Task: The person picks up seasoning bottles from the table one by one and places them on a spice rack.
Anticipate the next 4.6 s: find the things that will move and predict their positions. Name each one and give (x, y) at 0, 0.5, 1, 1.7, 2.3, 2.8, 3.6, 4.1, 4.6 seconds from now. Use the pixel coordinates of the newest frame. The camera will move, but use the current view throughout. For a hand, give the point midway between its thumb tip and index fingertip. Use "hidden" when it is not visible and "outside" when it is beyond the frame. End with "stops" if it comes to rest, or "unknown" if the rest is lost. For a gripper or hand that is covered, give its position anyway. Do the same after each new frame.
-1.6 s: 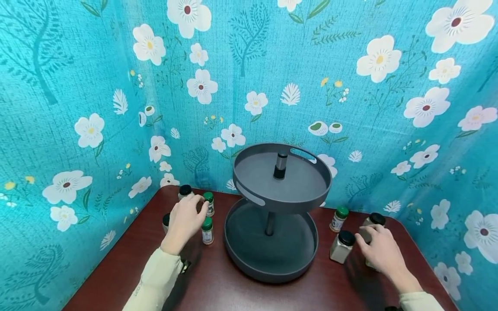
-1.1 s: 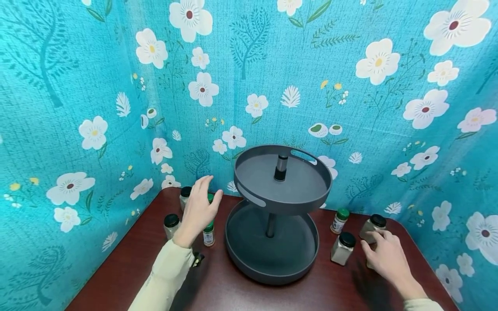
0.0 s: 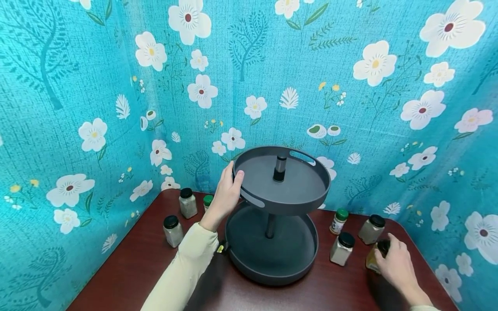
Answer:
black-lidded jar of yellow seasoning: (377, 257) (380, 256) (381, 256) (380, 256) (380, 256) (382, 255) (380, 245) (383, 239) (380, 232)
right hand: (389, 243) (390, 245) (383, 253) (380, 257) (380, 258) (384, 255) (382, 245) (385, 237) (381, 231)

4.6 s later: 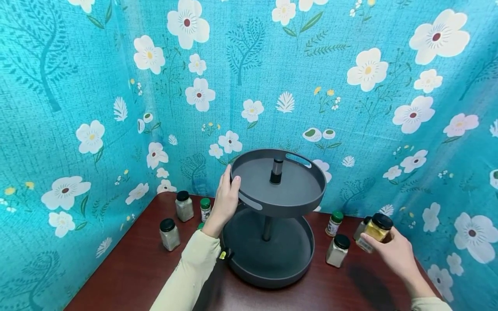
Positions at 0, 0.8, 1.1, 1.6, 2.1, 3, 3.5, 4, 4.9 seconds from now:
black-lidded jar of yellow seasoning: (374, 232) (368, 223) (364, 219) (360, 213) (357, 206) (352, 194) (353, 187) (352, 181) (345, 168)
right hand: (375, 232) (368, 223) (363, 220) (359, 212) (355, 205) (351, 195) (354, 186) (352, 180) (344, 168)

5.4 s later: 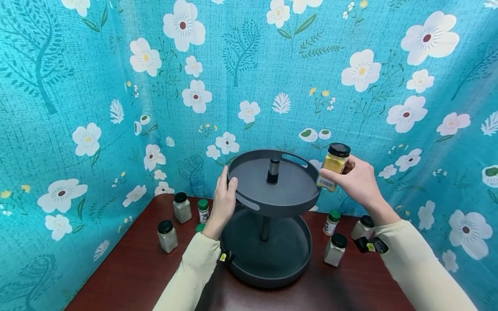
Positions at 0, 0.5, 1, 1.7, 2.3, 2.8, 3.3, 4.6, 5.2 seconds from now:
black-lidded jar of yellow seasoning: (332, 167) (324, 165) (319, 164) (309, 169) (302, 169) (298, 171) (298, 170) stops
right hand: (331, 166) (324, 165) (318, 165) (309, 169) (301, 170) (299, 173) (298, 170) (309, 166) (333, 168)

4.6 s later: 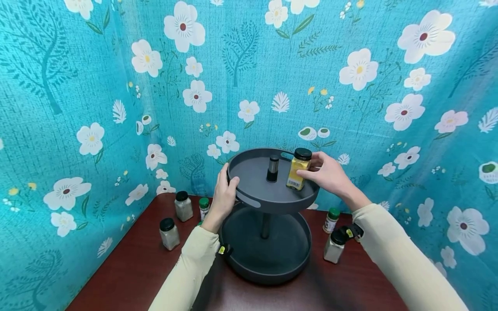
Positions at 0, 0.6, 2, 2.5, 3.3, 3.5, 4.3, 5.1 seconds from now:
right hand: (307, 164) (331, 166) (352, 203) (352, 214) (352, 224) (354, 227) (358, 240) (345, 243)

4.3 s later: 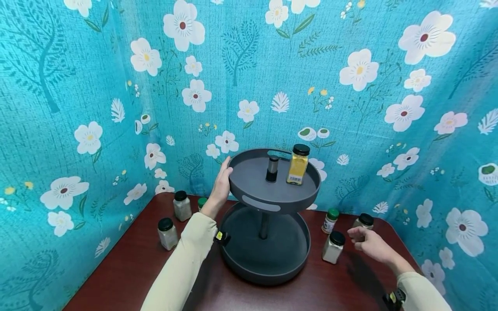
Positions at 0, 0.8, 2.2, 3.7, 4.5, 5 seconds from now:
black-lidded jar of off-white seasoning: (333, 247) (333, 247) (333, 247) (334, 248) (334, 237) (340, 227)
right hand: (357, 241) (344, 244) (337, 247) (335, 246) (336, 235) (343, 224)

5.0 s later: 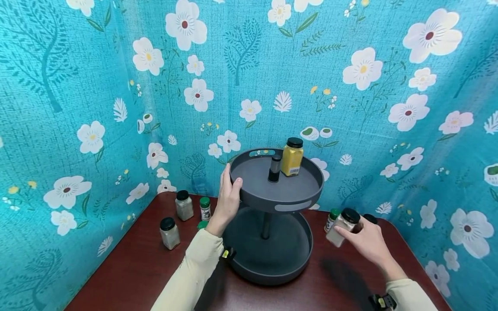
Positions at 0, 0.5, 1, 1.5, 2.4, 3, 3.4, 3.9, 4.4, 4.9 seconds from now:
black-lidded jar of off-white seasoning: (342, 227) (346, 217) (348, 207) (350, 193) (342, 172) (329, 166) (320, 164) (308, 168) (305, 168) (303, 168)
right hand: (345, 225) (349, 215) (352, 205) (353, 194) (344, 169) (332, 164) (324, 165) (311, 168) stops

